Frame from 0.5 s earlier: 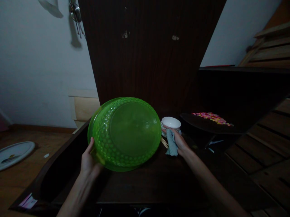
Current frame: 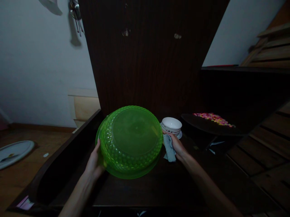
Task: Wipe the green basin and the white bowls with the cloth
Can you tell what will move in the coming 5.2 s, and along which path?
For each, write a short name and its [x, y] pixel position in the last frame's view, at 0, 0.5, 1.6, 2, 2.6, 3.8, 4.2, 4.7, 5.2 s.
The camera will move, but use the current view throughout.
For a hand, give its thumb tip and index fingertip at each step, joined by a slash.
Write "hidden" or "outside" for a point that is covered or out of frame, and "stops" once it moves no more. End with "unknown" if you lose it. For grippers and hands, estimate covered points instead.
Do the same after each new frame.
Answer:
green plastic basin: [130, 140] [132, 143] [129, 149] stops
light blue cloth: [169, 148] [168, 150] [168, 148] [164, 133] [154, 112] [146, 121] [149, 116] [142, 131] [132, 124]
left hand: [104, 141]/[111, 139] [103, 140]/[103, 140] [102, 140]/[101, 149] [108, 126]/[105, 122] [114, 133]/[114, 127] [112, 135]/[113, 128] [113, 135]/[113, 129] [112, 136]/[112, 126] [111, 135]/[114, 127]
right hand: [165, 132]/[162, 133] [165, 135]/[161, 137] [164, 134]/[161, 135] [162, 126]/[163, 125] [152, 114]/[152, 111] [146, 116]/[147, 122] [150, 117]/[146, 117] [137, 134]/[138, 126] [123, 129]/[127, 121]

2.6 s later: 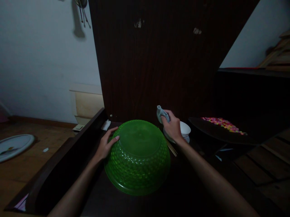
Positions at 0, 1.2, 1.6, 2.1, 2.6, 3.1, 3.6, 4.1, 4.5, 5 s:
light blue cloth: [162, 115] [154, 124] [157, 119] [148, 134] [137, 125] [121, 141] [136, 160] [158, 148] [155, 141] [140, 124]
left hand: [119, 136]/[118, 128] [117, 137]/[117, 130] [117, 138]/[117, 130] [117, 139]/[116, 127] [116, 137]/[119, 128] [111, 134]/[117, 128] [115, 134]/[118, 128] stops
right hand: [160, 117]/[160, 113] [155, 119]/[155, 126] [160, 120]/[154, 120] [143, 137]/[144, 128] [129, 131]/[131, 122] [110, 158]/[113, 139] [126, 188]/[129, 155] [155, 163]/[156, 142] [150, 148]/[150, 133] [130, 128]/[135, 120]

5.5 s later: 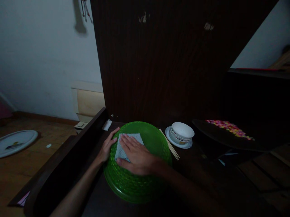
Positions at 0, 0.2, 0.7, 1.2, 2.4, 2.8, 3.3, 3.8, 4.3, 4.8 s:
light blue cloth: [128, 146] [136, 157] [149, 133] [135, 136] [135, 127] [127, 150] [152, 119] [141, 133] [147, 148] [149, 129]
right hand: [116, 162]/[119, 140] [126, 179]/[127, 149] [142, 135]/[144, 125] [125, 144]/[128, 130] [127, 134]/[124, 127] [123, 159]/[116, 155] [152, 116]/[148, 118] [136, 140]/[132, 135] [152, 137]/[151, 147] [148, 133]/[143, 132]

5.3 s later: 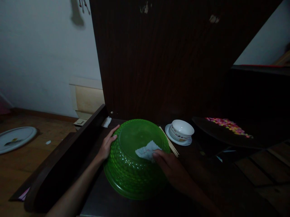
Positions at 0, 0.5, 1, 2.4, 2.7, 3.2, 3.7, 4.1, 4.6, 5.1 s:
light blue cloth: [149, 151] [164, 132] [155, 131] [126, 154] [143, 121] [130, 120] [115, 130] [118, 151] [134, 160] [156, 171]
left hand: [116, 135]/[119, 126] [116, 135]/[119, 126] [116, 135]/[119, 126] [115, 135]/[118, 126] [115, 135]/[118, 126] [115, 135]/[119, 126] [108, 133]/[113, 126] [108, 132]/[115, 126] [110, 133]/[114, 125] [111, 133]/[115, 125]
right hand: [153, 154]/[148, 158] [168, 123]/[164, 127] [154, 136]/[150, 129] [130, 161]/[119, 158] [145, 123]/[142, 119] [131, 121]/[127, 120] [118, 135]/[113, 136] [116, 163]/[107, 165] unknown

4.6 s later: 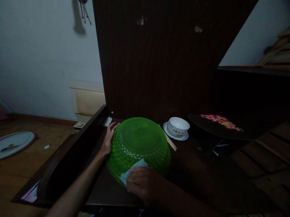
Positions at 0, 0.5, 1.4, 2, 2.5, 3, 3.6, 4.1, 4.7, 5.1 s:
light blue cloth: [136, 151] [156, 159] [157, 150] [168, 144] [155, 152] [132, 157] [124, 156] [156, 160] [160, 137] [159, 140]

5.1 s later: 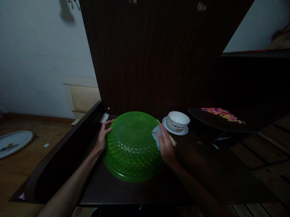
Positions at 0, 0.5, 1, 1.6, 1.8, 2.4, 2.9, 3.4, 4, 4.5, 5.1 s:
light blue cloth: [157, 136] [159, 138] [148, 125] [138, 115] [132, 116] [130, 115] hidden hidden [117, 122] [112, 140] [135, 162]
left hand: [110, 127]/[113, 121] [111, 127]/[116, 121] [111, 127]/[116, 121] [112, 127]/[116, 121] [111, 127]/[116, 121] [105, 150]/[104, 135] [112, 181]/[104, 146] [112, 179]/[105, 145] [111, 178]/[105, 144] [110, 177]/[108, 147] [114, 182]/[110, 156]

